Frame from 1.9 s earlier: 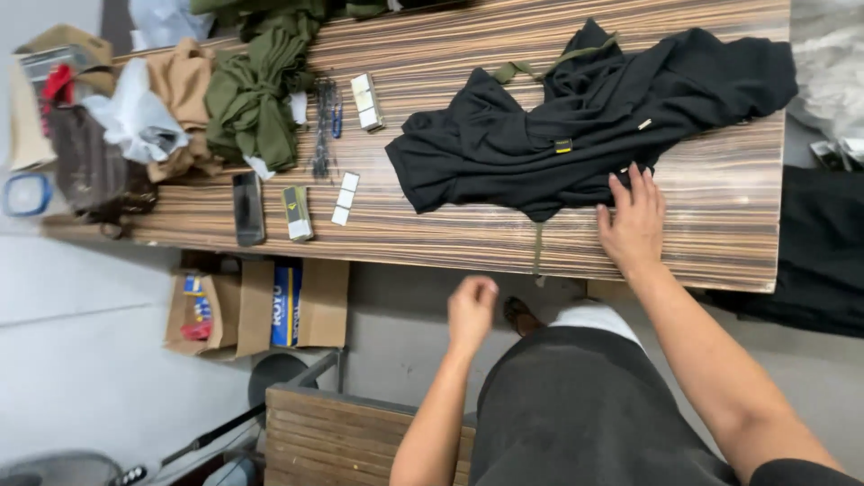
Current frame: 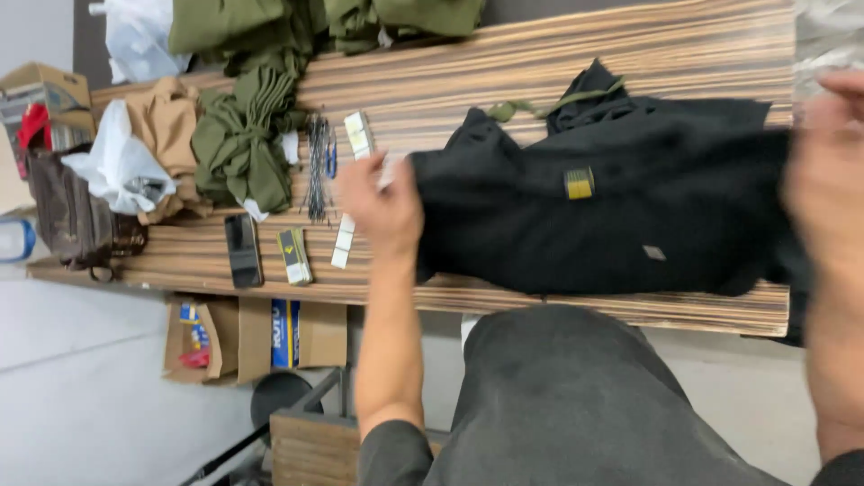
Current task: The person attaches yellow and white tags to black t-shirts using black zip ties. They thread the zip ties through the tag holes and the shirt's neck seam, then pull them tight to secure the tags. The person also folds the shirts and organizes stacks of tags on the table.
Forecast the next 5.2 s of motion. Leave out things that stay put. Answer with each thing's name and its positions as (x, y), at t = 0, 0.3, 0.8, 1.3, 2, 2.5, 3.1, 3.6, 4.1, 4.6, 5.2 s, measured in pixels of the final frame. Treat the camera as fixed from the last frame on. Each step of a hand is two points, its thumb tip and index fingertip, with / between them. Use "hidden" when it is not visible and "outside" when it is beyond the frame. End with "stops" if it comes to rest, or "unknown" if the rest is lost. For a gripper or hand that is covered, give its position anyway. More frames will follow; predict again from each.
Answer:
black t-shirt: (594, 216) (574, 236) (572, 237) (558, 220) stops
black and yellow hang tag: (343, 243) (343, 243) (343, 243) (343, 243) (353, 233) (352, 230) (423, 257) (434, 263) (408, 261) (410, 260) (435, 253)
black and yellow hang tag: hidden hidden hidden hidden hidden hidden (274, 257) (284, 250) (316, 239) (339, 202) (360, 217)
left hand: (398, 170)/(388, 171) (505, 218)/(469, 184) (505, 221)/(469, 188) (504, 222)/(470, 189) (357, 245)/(342, 239) (359, 241)/(342, 236) (366, 262)/(372, 260) (299, 261)/(291, 267) (324, 272)/(325, 261) (396, 269)/(395, 265) (368, 239)/(356, 236)

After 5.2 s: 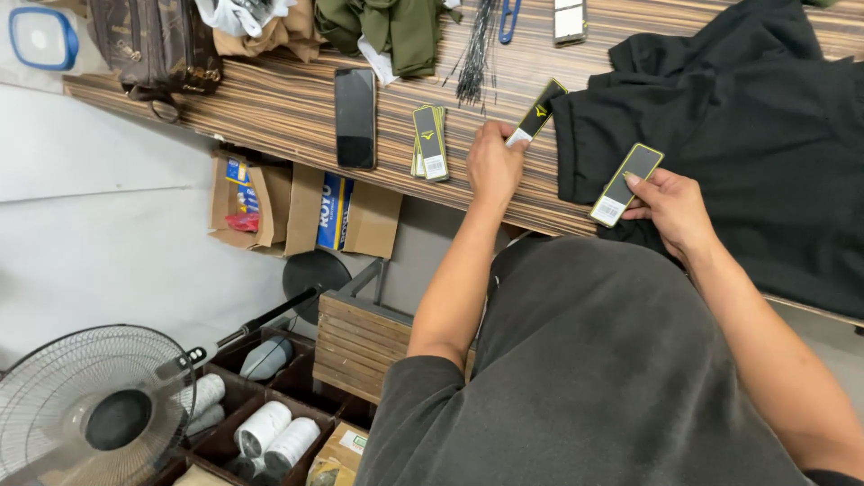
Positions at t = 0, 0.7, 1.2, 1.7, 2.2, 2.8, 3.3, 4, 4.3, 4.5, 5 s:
black and yellow hang tag: (626, 185) (624, 184) (624, 187) (632, 205) (645, 209) (680, 228) (692, 231) (668, 215) (652, 213) (641, 218) (590, 204)
stack of black and yellow tags: (429, 143) (426, 135) (383, 102) (386, 95) (390, 106) stops
black and yellow hang tag: (536, 113) (419, 134) hidden hidden hidden hidden hidden hidden hidden hidden hidden
black zip tie: hidden hidden hidden hidden hidden (459, 73) (446, 79) (456, 125) (444, 118) (442, 127) (543, 224)
left hand: (525, 143)/(508, 135) (448, 149)/(401, 144) (403, 120)/(378, 113) (419, 112)/(399, 100) (507, 83)/(493, 90) (454, 73)/(450, 81) (430, 69)/(432, 91) (460, 133)/(470, 146) (441, 128)/(454, 142) (443, 142)/(446, 154) (553, 225)/(546, 229)
right hand: (629, 176)/(625, 182) (630, 174)/(625, 178) (633, 176)/(623, 182) (636, 190)/(628, 187) (643, 196)/(638, 192) (669, 210)/(664, 207) (682, 212)/(676, 211) (656, 206)/(655, 196) (643, 203)/(639, 192) (632, 209)/(628, 196) (588, 202)/(575, 179)

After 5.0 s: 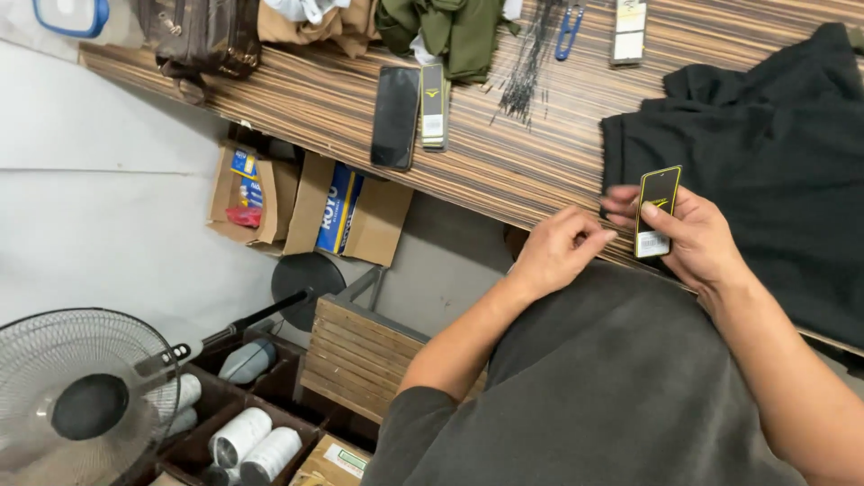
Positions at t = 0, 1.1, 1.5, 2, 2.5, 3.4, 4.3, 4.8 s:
black and yellow hang tag: (656, 212) (654, 219) (651, 218) (619, 249) (705, 269) outside outside outside
black zip tie: (594, 232) hidden hidden (619, 201) (711, 185) (750, 193) outside outside
left hand: (606, 234)/(595, 238) (416, 120)/(380, 92) (398, 106)/(368, 94) (626, 187)/(641, 203) (705, 183)/(705, 176) (735, 204)/(747, 187) outside outside
right hand: (643, 213)/(626, 190) (642, 211)/(630, 205) (638, 212)/(627, 204) (609, 253)/(588, 252) (688, 268)/(677, 255) outside outside outside

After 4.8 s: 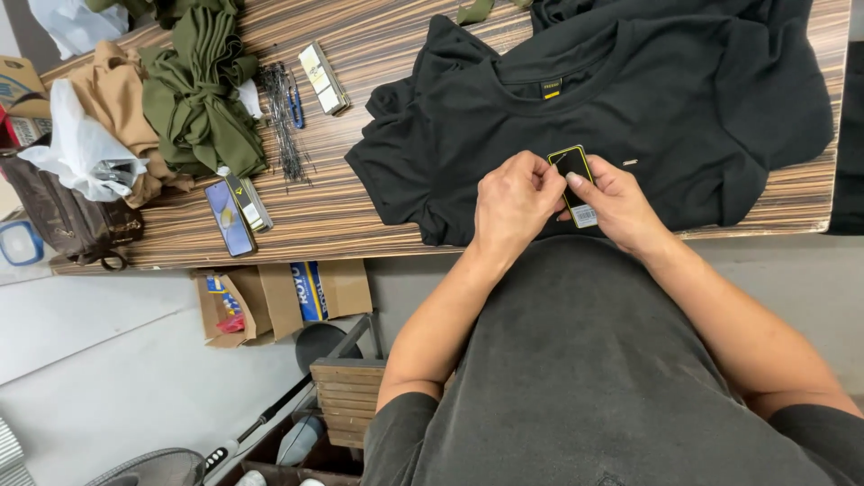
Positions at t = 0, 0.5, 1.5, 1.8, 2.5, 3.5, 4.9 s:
black and yellow hang tag: (575, 185) (572, 182) (568, 182) (561, 173) (554, 174) (563, 168) (566, 166)
black zip tie: (558, 162) (552, 160) (555, 157) (561, 132) (565, 116) (559, 100) (545, 109)
left hand: (552, 169)/(545, 179) (545, 172)/(541, 181) (556, 167)/(547, 156) (559, 152)/(547, 134) (502, 140)/(498, 135) (539, 94)/(534, 98) (525, 106)/(533, 112)
right hand: (566, 180)/(554, 168) (562, 176)/(549, 169) (565, 154)/(548, 158) (571, 121)/(564, 128) (577, 103)/(578, 107) (574, 87)/(576, 93) (559, 84)/(573, 100)

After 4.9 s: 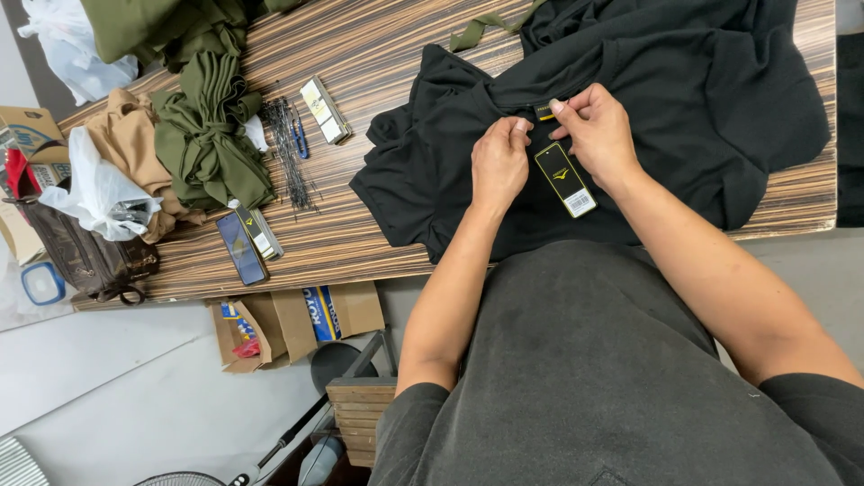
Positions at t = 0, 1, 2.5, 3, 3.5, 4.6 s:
left hand: (519, 125)/(529, 129) (535, 131)/(529, 140) (533, 135)/(522, 148) (535, 138)/(524, 152) (535, 138)/(525, 152) (536, 141)/(532, 124)

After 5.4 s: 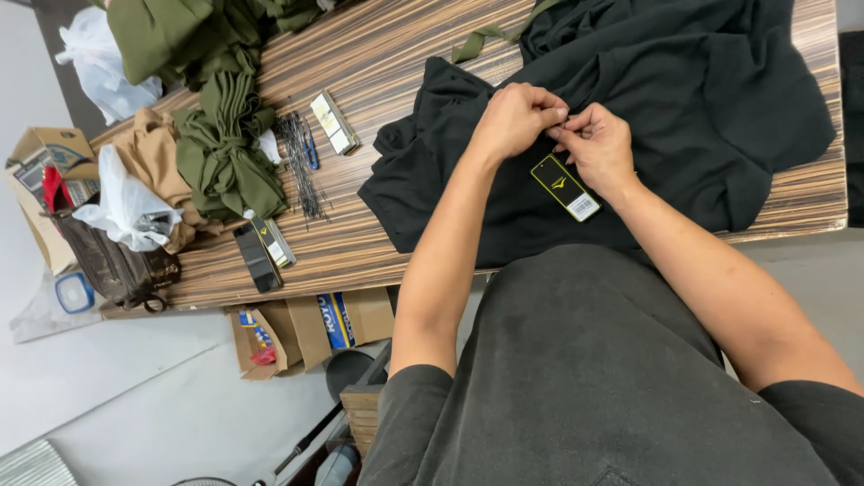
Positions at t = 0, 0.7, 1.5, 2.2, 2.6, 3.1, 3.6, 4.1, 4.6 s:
black t-shirt: (581, 165) (583, 162) (587, 169) (586, 170) (586, 170) (585, 167) (572, 168) (550, 182) (577, 166)
black and yellow hang tag: (564, 188) (565, 184) (566, 192) (567, 193) (566, 195) (565, 198) (564, 197) (569, 205) (569, 205)
left hand: (562, 110)/(565, 113) (566, 116)/(567, 121) (562, 111)/(561, 120) (567, 114)/(563, 124) (566, 123)/(565, 127) (572, 125)/(567, 123) (568, 131)/(564, 126) (480, 190)/(455, 177) (456, 251)/(437, 248)
right hand: (549, 126)/(571, 132) (548, 126)/(567, 134) (555, 135)/(572, 144) (557, 135)/(575, 147) (561, 137)/(575, 145) (571, 135)/(565, 136) (567, 135)/(559, 134) (676, 173)/(739, 142) (747, 207)/(764, 207)

